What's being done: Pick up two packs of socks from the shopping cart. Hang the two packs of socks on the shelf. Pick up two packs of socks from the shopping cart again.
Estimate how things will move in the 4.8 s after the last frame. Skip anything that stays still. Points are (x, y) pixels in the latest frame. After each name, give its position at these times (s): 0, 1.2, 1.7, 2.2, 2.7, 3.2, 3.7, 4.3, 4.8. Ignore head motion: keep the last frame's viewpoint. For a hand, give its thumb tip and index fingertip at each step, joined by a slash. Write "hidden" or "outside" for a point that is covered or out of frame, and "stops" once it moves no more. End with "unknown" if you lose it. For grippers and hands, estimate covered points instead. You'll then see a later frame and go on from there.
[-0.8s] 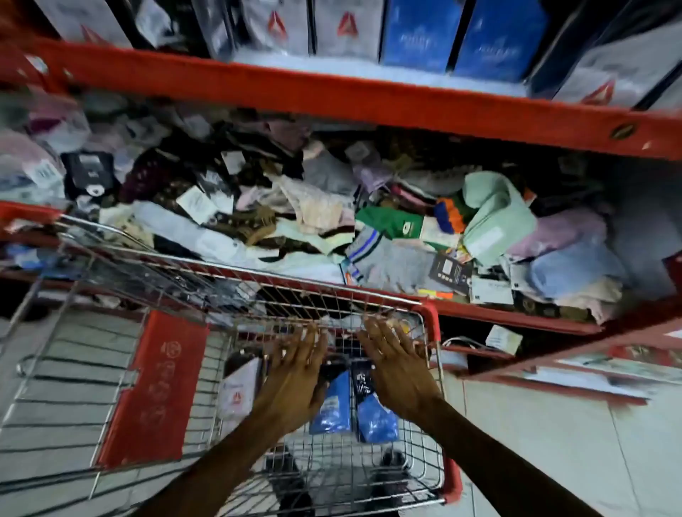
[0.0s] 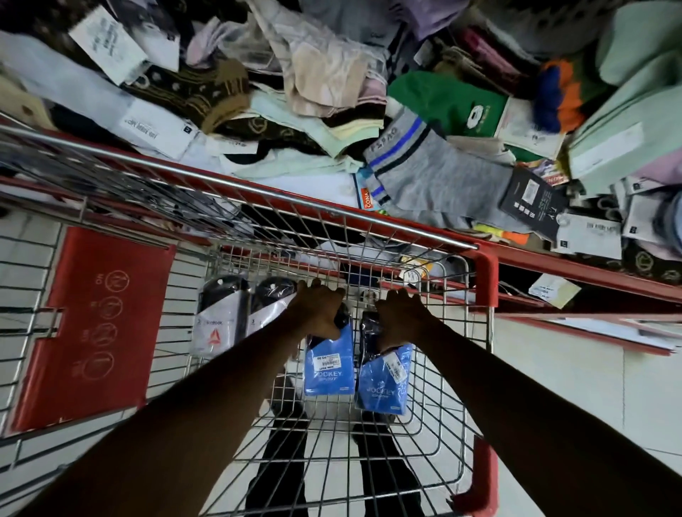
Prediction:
blue and black Jockey sock pack: (328, 357) (132, 146) hidden hidden hidden hidden hidden hidden hidden
right hand: (378, 347)/(382, 310) (634, 155)/outside unknown

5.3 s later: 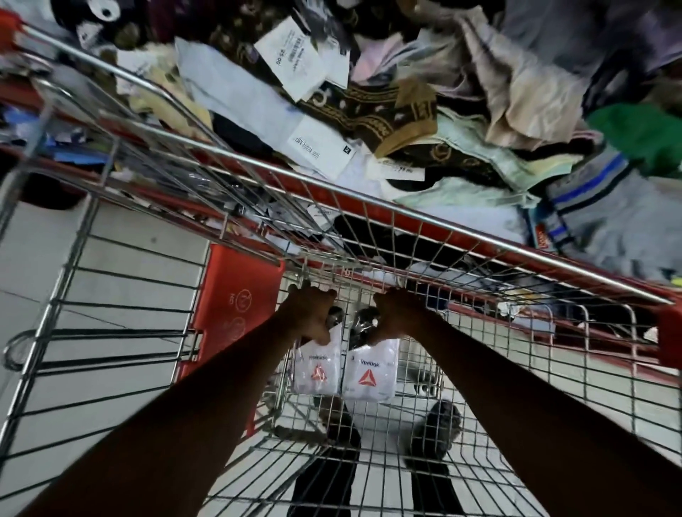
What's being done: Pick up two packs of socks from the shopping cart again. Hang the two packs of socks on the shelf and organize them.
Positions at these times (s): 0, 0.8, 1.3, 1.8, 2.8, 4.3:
grey and black Reebok sock pack: (319, 355) (322, 403) (486, 342) hidden hidden hidden
grey and black Reebok sock pack: (371, 357) (391, 383) outside hidden hidden hidden
left hand: (322, 343)/(329, 303) (333, 391)/(340, 344) (432, 347)/(452, 141) unknown
right hand: (363, 345)/(377, 315) (385, 383)/(399, 319) outside unknown

